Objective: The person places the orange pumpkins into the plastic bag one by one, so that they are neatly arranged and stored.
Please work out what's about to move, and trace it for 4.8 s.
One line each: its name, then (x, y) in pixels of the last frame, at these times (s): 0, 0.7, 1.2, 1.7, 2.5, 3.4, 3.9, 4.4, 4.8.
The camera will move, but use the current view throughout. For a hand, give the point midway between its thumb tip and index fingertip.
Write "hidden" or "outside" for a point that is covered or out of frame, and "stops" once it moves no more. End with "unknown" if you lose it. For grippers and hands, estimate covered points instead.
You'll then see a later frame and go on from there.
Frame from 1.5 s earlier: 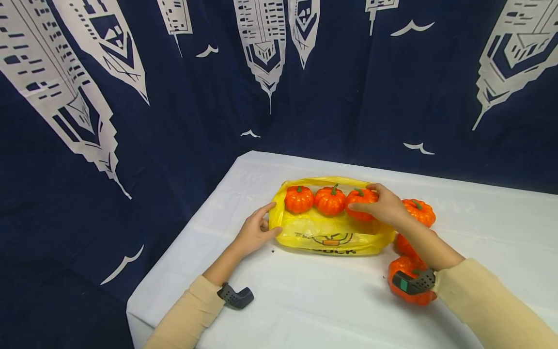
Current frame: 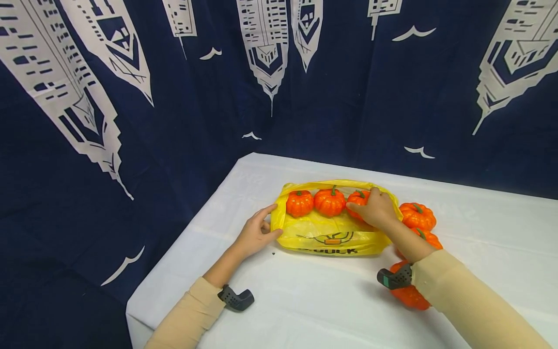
right hand: (368, 198) (365, 196) (368, 193) (376, 194) (405, 210) (442, 212) (446, 212) (435, 211) (428, 210)

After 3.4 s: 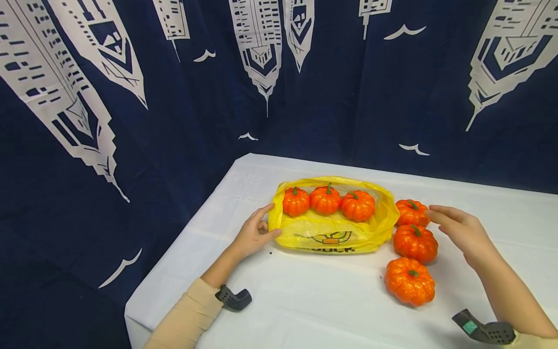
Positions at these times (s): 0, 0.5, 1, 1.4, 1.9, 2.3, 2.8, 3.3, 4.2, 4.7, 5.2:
orange pumpkin: (412, 214) (412, 214) (412, 214) (412, 213) (413, 213) (415, 211) (420, 207) (418, 204) (392, 201) (374, 205) (356, 207)
right hand: (436, 208) (440, 208) (429, 207) (423, 206) (424, 208) (428, 204) (432, 200) (429, 198) (404, 193) (385, 196) (365, 197)

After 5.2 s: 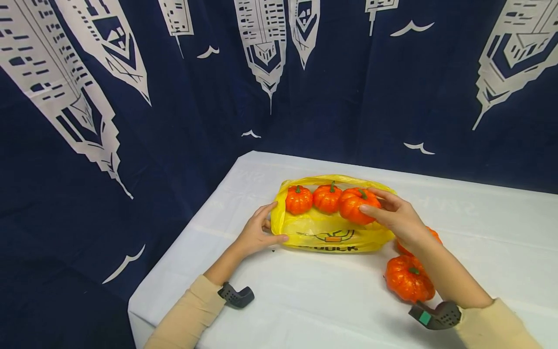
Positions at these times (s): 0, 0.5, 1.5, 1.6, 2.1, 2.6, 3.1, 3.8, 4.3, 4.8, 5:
orange pumpkin: (360, 207) (332, 209) (303, 217) (303, 218) (299, 221) stops
right hand: (369, 196) (342, 200) (312, 209) (311, 210) (307, 213) (304, 214) (304, 215) (305, 214) (313, 210) (325, 211) (334, 211)

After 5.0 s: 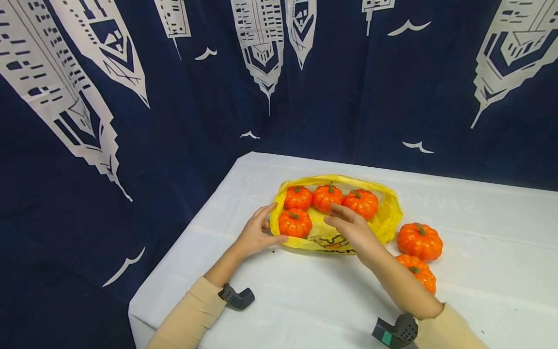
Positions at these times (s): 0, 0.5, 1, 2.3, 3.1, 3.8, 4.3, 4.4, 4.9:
orange pumpkin: (419, 241) (419, 241) (419, 241) (419, 241) (419, 242) (419, 242) (419, 241) (420, 240) (417, 230)
right hand: (334, 211) (357, 212) (383, 208) (428, 220) (423, 227) (422, 229) (422, 228) (423, 227) (420, 217)

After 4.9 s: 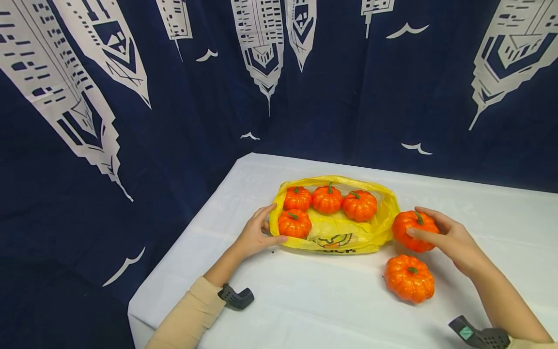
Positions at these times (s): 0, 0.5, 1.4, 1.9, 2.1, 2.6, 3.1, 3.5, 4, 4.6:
orange pumpkin: (415, 231) (399, 221) (360, 213) (345, 213) (339, 212) (329, 217) (326, 222) (327, 224) stops
right hand: (419, 218) (403, 208) (362, 201) (348, 199) (342, 199) (333, 205) (330, 208) (330, 211) (329, 214) (327, 216)

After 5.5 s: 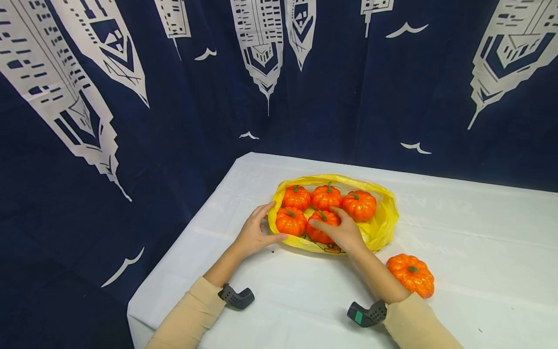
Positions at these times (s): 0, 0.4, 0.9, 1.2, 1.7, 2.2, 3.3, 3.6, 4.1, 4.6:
orange pumpkin: (411, 275) (411, 275) (411, 275) (411, 275) (411, 275) (411, 275) (414, 279) (414, 278) (414, 277) (404, 257)
right hand: (327, 214) (333, 207) (344, 209) (360, 211) (388, 218) (406, 235) (408, 264) (408, 264) (407, 263) (396, 243)

